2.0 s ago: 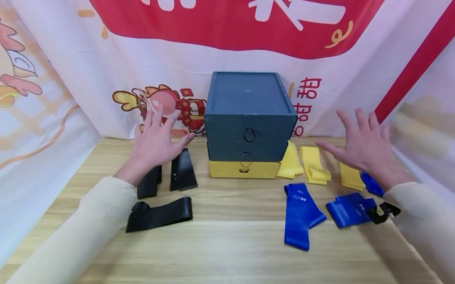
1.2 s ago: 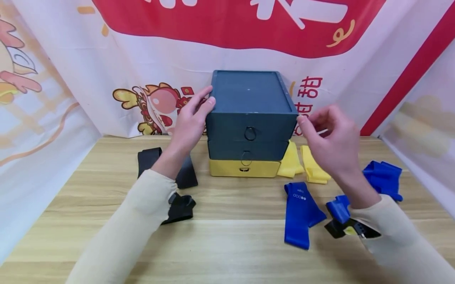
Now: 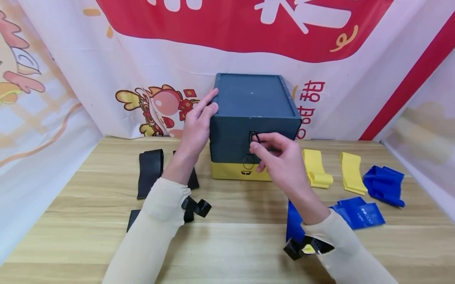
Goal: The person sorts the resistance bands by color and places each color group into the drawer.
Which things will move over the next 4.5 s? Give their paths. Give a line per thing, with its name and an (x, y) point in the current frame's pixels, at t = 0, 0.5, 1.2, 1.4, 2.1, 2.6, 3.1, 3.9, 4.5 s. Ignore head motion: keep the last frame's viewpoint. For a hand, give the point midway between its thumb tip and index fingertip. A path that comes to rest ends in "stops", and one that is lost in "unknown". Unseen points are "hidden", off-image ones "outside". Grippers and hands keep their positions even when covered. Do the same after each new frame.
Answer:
dark teal drawer with loop handle: (254, 130) (254, 130) (254, 131) (254, 133) (255, 137) (256, 142) (256, 151) (258, 164) (260, 168)
right hand: (248, 141) (249, 143) (250, 143) (250, 144) (251, 149) (252, 155) (255, 164) (256, 182) (257, 185)

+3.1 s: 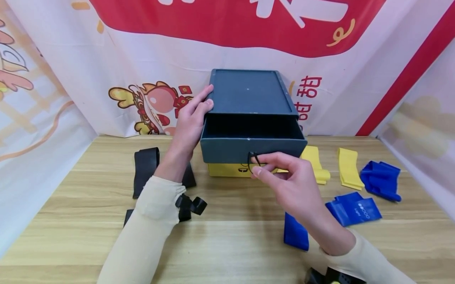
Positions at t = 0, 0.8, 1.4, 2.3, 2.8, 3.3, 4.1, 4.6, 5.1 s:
dark teal drawer with loop handle: (253, 148) (255, 161) (257, 165) stops
yellow resistance band: (316, 165) (316, 165) (316, 165) (316, 165) (316, 165) (316, 165) (316, 165) (316, 165) (314, 174)
right hand: (251, 162) (253, 179) (254, 183) (319, 150) (320, 126) (315, 119) (309, 140) (308, 147) (310, 148)

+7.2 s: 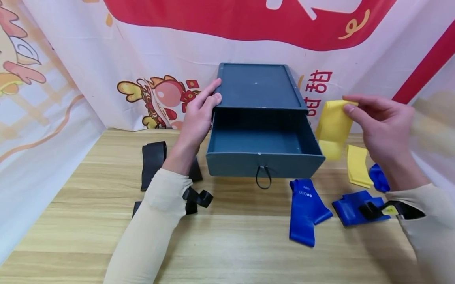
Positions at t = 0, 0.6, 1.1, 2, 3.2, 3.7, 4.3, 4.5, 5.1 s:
yellow resistance band: (334, 129) (338, 116) (346, 90) (297, 120) (287, 136) (287, 135) (283, 136) stops
right hand: (343, 99) (350, 78) (368, 45) (314, 87) (295, 117) (292, 115) (293, 114) (295, 114) (330, 106)

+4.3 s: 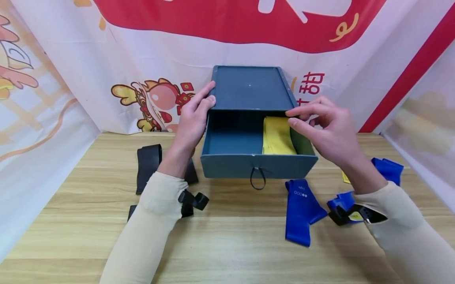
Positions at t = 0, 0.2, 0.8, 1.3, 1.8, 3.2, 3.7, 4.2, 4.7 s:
yellow resistance band: (346, 177) (346, 177) (346, 177) (346, 177) (346, 177) (349, 166) (347, 166) (345, 162) (340, 154)
right hand: (286, 115) (288, 115) (321, 107) (346, 111) (354, 124) (349, 145) (347, 147) (350, 140) (352, 132)

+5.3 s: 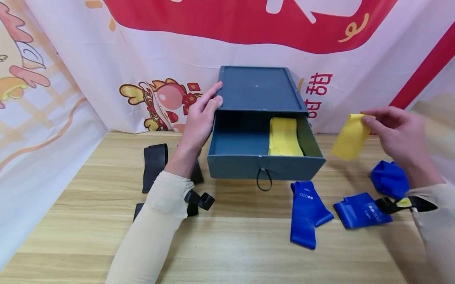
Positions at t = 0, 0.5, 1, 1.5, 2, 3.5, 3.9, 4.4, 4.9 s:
yellow resistance band: (351, 137) (344, 125) (340, 110) (339, 97) (303, 98) (263, 135) (262, 142) (263, 136) (263, 136)
right hand: (360, 114) (355, 96) (350, 74) (345, 51) (311, 51) (269, 111) (267, 127) (267, 121) (268, 122)

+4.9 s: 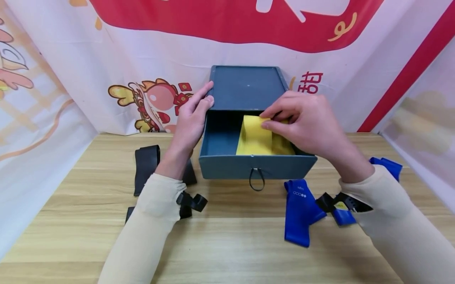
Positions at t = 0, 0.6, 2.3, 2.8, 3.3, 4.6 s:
right hand: (260, 122) (262, 118) (291, 129) unknown

